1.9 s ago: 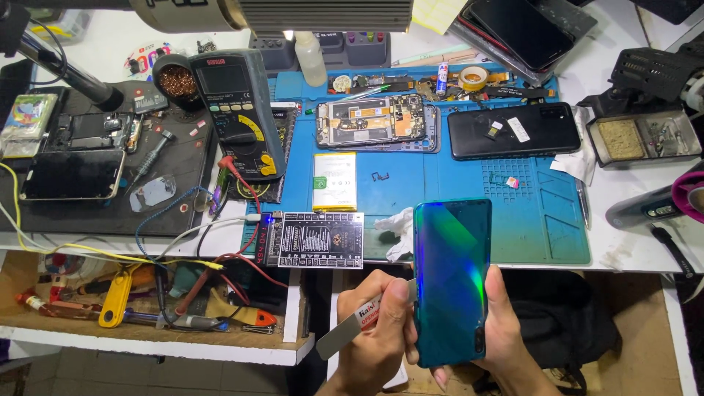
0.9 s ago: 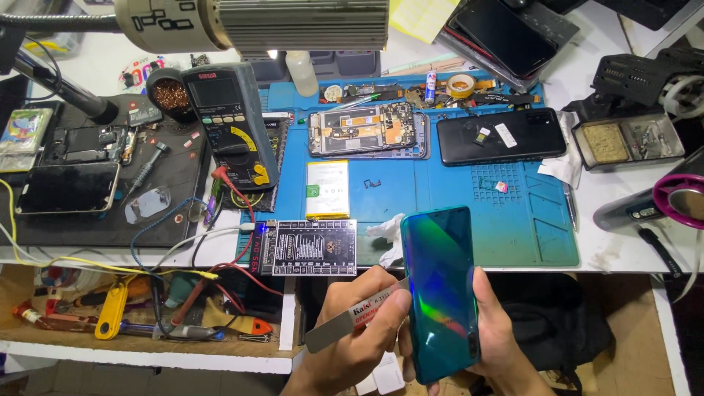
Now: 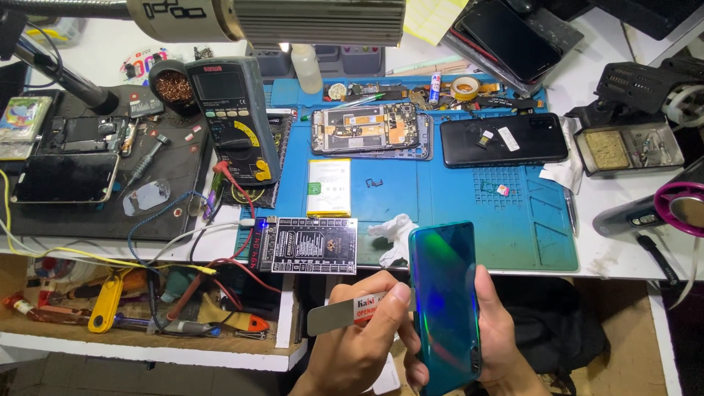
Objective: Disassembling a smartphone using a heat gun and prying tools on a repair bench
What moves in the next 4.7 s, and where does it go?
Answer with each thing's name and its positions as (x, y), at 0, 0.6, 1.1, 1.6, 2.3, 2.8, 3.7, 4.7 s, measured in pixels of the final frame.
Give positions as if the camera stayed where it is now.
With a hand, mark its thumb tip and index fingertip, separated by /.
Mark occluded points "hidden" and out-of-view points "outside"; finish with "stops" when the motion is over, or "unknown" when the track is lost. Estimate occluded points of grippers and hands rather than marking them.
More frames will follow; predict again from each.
flat metal prying tool: (356, 311) (361, 318) (358, 318) (359, 309) (356, 304) (352, 305) (396, 283) (393, 283)
left hand: (409, 285)/(415, 319) (404, 279)/(413, 317) (400, 280)/(410, 313) (406, 274)/(410, 312) (405, 272)/(406, 308) (391, 274)/(401, 304) (402, 295)/(380, 278) (400, 294)/(399, 257)
right hand: (479, 269)/(408, 333) (491, 274)/(410, 338) (482, 276)/(402, 334) (484, 278)/(400, 294) (486, 279)/(398, 303) (481, 278)/(401, 287) (482, 266)/(403, 297) (478, 274)/(394, 298)

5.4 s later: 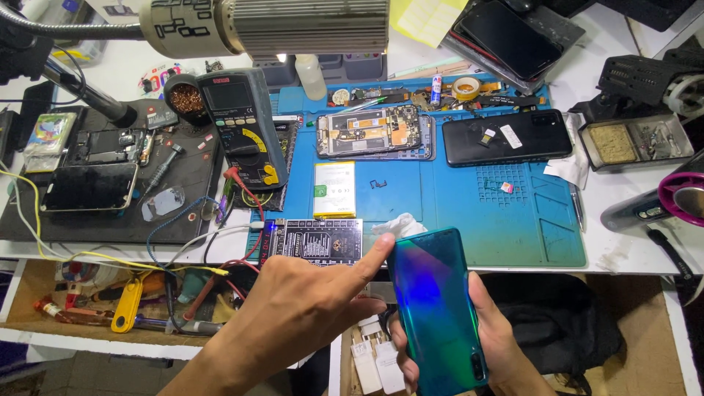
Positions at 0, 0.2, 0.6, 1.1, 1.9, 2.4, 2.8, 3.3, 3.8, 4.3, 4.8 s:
iridescent teal smartphone: (438, 311) (436, 312) (435, 314) (432, 314) (433, 316) (430, 315) (429, 313) (430, 316) (426, 315) stops
flat metal prying tool: (376, 293) (376, 290) (372, 293) (370, 291) (367, 300) (366, 297) (366, 290) (363, 299) (363, 292) (358, 310) (365, 286)
left hand: (378, 310)/(389, 242) (380, 301)/(389, 241) (366, 309)/(384, 248) (363, 305)/(381, 246) (352, 314)/(376, 258) (352, 311)/(375, 255) (364, 302)/(377, 247) (348, 313)/(371, 260) (360, 304)/(373, 249) (344, 322)/(367, 268) (359, 300)/(373, 249)
right hand: (473, 274)/(396, 321) (475, 275)/(394, 324) (465, 272)/(397, 332) (462, 274)/(391, 328) (456, 274)/(389, 309) (458, 275)/(387, 307) (460, 276)/(395, 334) (453, 276)/(385, 313) (455, 274)/(384, 308) (448, 280)/(381, 318) (453, 272)/(387, 324)

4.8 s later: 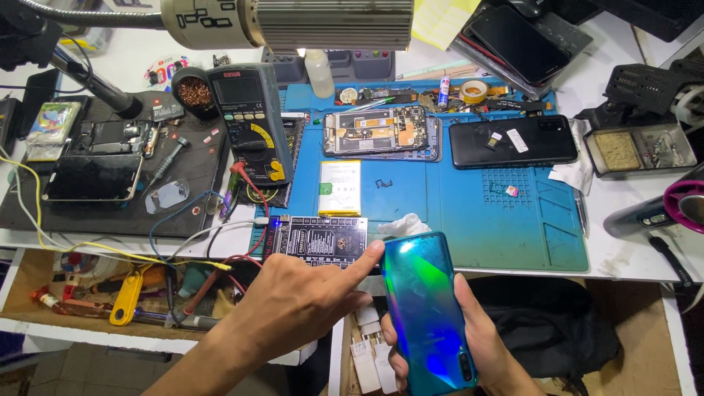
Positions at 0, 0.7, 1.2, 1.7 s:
left hand: (364, 299)/(379, 248) (368, 307)/(385, 249) (369, 313)/(381, 252) (379, 304)/(382, 244)
right hand: (457, 273)/(390, 323) (457, 277)/(385, 306) (460, 281)/(383, 302) (460, 278)/(387, 309)

